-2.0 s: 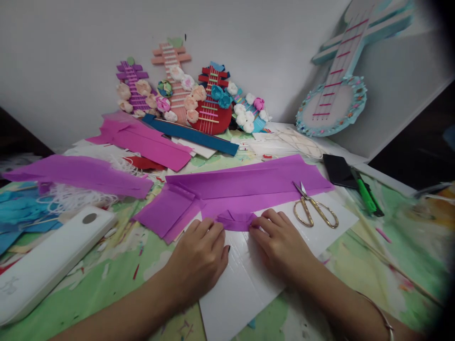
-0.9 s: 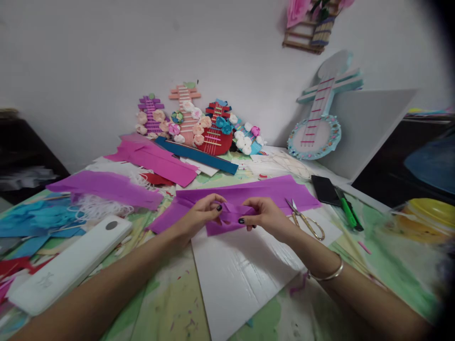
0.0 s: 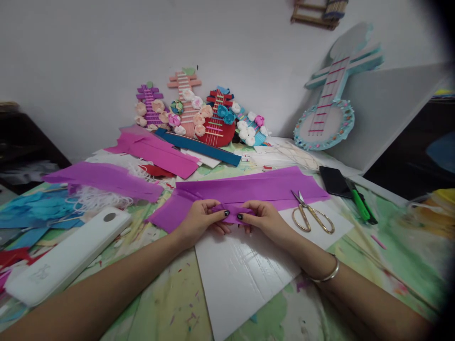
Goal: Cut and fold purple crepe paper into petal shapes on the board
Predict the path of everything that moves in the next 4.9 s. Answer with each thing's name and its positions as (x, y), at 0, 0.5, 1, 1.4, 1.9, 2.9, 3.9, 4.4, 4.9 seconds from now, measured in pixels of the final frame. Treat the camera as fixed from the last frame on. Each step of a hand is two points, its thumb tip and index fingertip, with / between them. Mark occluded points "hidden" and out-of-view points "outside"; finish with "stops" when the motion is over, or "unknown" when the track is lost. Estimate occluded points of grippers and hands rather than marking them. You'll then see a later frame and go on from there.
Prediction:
left hand: (234, 213)/(229, 212) (227, 213)/(228, 211) (225, 216)/(228, 209) (226, 216)/(229, 212) (224, 212)/(225, 213) (235, 216)/(225, 202) (236, 225)/(235, 227) (232, 221)/(232, 220) (233, 220)/(230, 216)
right hand: (238, 216)/(238, 215) (247, 215)/(244, 210) (250, 214)/(248, 209) (250, 214)/(250, 209) (250, 216)/(247, 212) (234, 219)/(235, 212) (240, 217)/(242, 212) (243, 213)/(244, 209) (245, 213)/(246, 209)

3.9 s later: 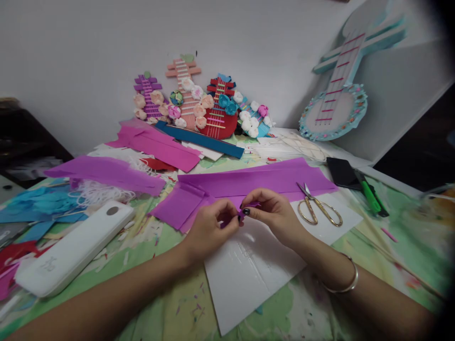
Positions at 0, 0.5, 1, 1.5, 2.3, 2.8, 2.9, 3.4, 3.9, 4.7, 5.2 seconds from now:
folded purple crepe paper petal: (238, 214) (239, 208) (239, 209) (237, 213) (239, 208) (240, 206) (240, 205) (240, 202) (233, 209) (239, 207) (237, 210)
left hand: (241, 218)/(240, 220) (236, 214)/(236, 213) (238, 213)/(234, 209) (237, 214)/(241, 208) (235, 209)/(230, 203) (230, 207)/(233, 200) (230, 208)/(233, 197) (233, 208)/(230, 195) (239, 217)/(234, 196) (232, 212)/(236, 209) (236, 217)/(235, 203)
right hand: (244, 210)/(246, 205) (248, 206)/(248, 202) (249, 205)/(251, 202) (244, 213)/(244, 203) (249, 207)/(249, 208) (251, 205)/(250, 205) (251, 204)/(252, 204) (252, 201)/(254, 202) (246, 208)/(247, 209) stops

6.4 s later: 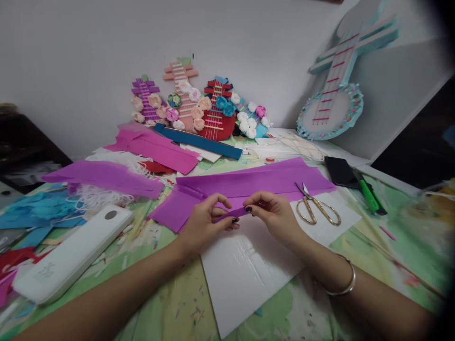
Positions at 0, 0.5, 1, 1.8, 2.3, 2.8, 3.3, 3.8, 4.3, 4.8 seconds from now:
folded purple crepe paper petal: (236, 212) (233, 213) (238, 206) (238, 208) (261, 183) (265, 185) stops
purple crepe paper square: (175, 208) (175, 208) (175, 208) (175, 208) (175, 208) (175, 211) (185, 203) (230, 218) (237, 220) (238, 229)
left hand: (237, 218)/(229, 210) (238, 218)/(232, 207) (232, 209)/(233, 199) (232, 210)/(228, 210) (188, 194)/(176, 188) (182, 202)/(176, 196) (184, 193)/(183, 193) (225, 209)/(220, 211) (231, 216)/(224, 216) (230, 212)/(226, 214)
right hand: (247, 207)/(246, 206) (243, 213)/(242, 210) (247, 205)/(248, 203) (246, 207)/(246, 204) (269, 186)/(268, 180) (274, 186)/(274, 176) (282, 180)/(280, 172) (241, 210)/(239, 200) (247, 203)/(246, 201) (246, 206)/(243, 204)

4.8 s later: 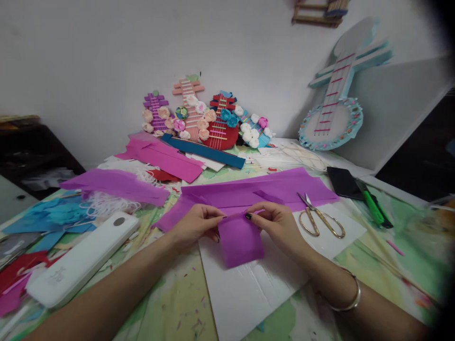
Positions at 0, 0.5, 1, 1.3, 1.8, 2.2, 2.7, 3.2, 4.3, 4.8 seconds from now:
purple crepe paper square: (240, 239) (264, 199) (239, 218) (243, 227) (244, 230) (245, 231) (246, 232) (245, 231) stops
purple crepe paper square: hidden (189, 214) (178, 213) stops
left hand: (232, 221)/(228, 223) (179, 192)/(176, 195) (234, 228)/(237, 208) (236, 241)/(239, 246) (237, 245)/(244, 252) (236, 243)/(240, 244) (240, 243)/(245, 242) (239, 242)/(245, 242) (246, 252)/(244, 243) (246, 256)/(252, 258)
right hand: (248, 216)/(246, 214) (281, 186)/(282, 187) (251, 227)/(248, 229) (257, 239)/(252, 242) (256, 241)/(250, 246) (253, 241)/(245, 239) (252, 244)/(247, 240) (251, 245)/(246, 240) (251, 244)/(244, 250) (251, 244)/(243, 250)

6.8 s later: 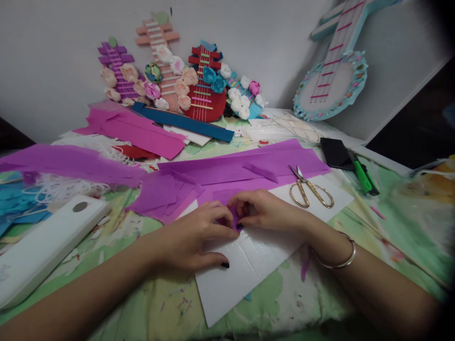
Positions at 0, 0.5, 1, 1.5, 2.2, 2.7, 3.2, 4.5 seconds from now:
left hand: (230, 263)/(243, 243) (229, 261)/(245, 242) (229, 260)/(244, 241) (228, 261)/(243, 240) (228, 259)/(244, 240) (227, 258)/(243, 242) (228, 258)/(245, 240) (230, 272)/(238, 251)
right hand: (240, 224)/(229, 214) (249, 217)/(240, 211) (249, 218)/(246, 221) (250, 219)/(246, 221) (249, 218)/(246, 220) (249, 220)/(247, 222) (248, 220)/(246, 223) (248, 220)/(249, 215)

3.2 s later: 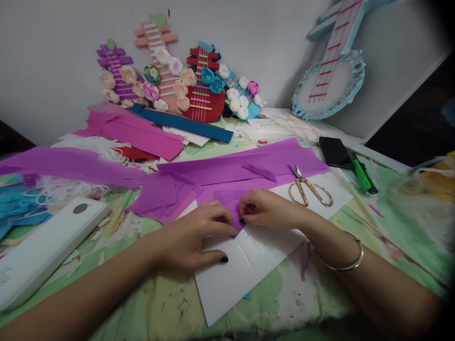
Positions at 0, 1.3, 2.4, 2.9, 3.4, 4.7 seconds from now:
left hand: (228, 258)/(244, 239) (229, 272)/(237, 251) (222, 253)/(236, 235) (214, 232)/(218, 229) (206, 221)/(224, 216) (216, 215)/(222, 213)
right hand: (247, 219)/(245, 222) (247, 220)/(248, 215) (245, 227)/(235, 238) (247, 229)/(243, 242) (242, 219)/(254, 224) (243, 192)/(231, 192)

